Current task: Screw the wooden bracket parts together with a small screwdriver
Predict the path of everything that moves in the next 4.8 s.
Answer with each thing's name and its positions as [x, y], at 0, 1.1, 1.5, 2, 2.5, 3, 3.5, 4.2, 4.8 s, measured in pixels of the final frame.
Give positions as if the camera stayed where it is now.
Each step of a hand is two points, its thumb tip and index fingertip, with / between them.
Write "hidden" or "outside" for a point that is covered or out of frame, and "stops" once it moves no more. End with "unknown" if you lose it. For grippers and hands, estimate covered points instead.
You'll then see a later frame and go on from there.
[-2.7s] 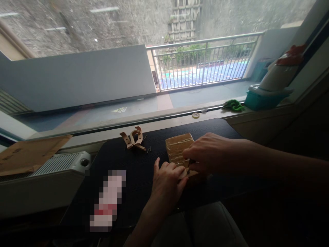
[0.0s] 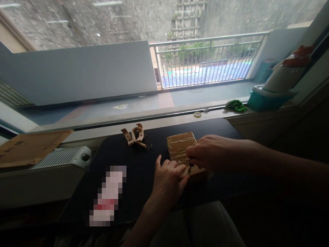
right hand: [196, 161]/[198, 163] [200, 166]/[201, 169] [192, 163]/[200, 166] [199, 165]/[200, 168] [198, 168]/[197, 166] [193, 163]/[199, 164] [200, 163]/[200, 167] [198, 166]/[199, 169] [198, 169]/[196, 167]

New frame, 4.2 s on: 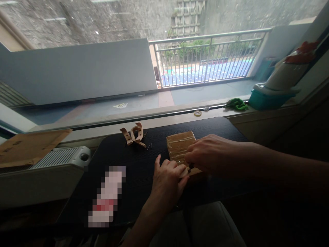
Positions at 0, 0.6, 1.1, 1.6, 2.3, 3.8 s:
right hand: [199, 166]/[200, 169] [198, 169]/[197, 167] [194, 161]/[202, 165] [197, 170]/[200, 171] stops

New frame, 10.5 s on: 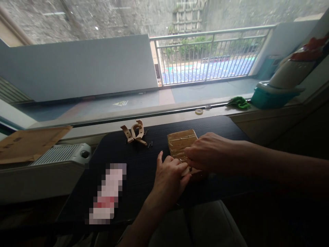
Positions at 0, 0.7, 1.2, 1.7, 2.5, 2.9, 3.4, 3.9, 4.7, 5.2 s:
right hand: [195, 163]/[199, 165] [191, 157]/[200, 163] [197, 166]/[200, 171] [197, 165]/[201, 164] [200, 163]/[202, 164] [197, 165]/[200, 168] [201, 167]/[204, 170] [197, 164]/[204, 166] [194, 159]/[200, 163] [199, 164]/[201, 169]

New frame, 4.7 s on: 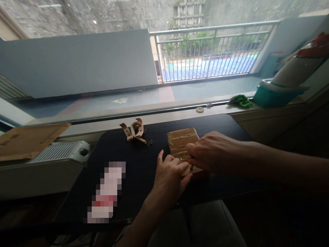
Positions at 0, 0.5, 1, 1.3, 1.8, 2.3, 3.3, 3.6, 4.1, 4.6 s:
right hand: [195, 159]/[201, 163] [200, 164]/[202, 169] [201, 166]/[203, 168] [194, 167]/[197, 171] [199, 165]/[203, 168] [200, 162]/[206, 165] [202, 163]/[201, 167] [201, 166]/[203, 169] [199, 165]/[204, 171] [198, 165]/[204, 164]

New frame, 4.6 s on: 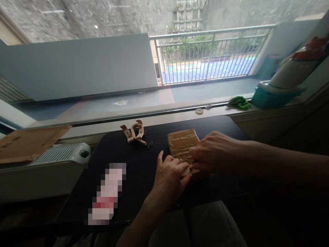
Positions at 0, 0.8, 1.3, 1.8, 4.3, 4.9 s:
right hand: [197, 165]/[204, 164] [198, 167]/[202, 167] [203, 163]/[208, 168] [192, 163]/[192, 166] [196, 165]/[199, 168] [194, 164]/[199, 166]

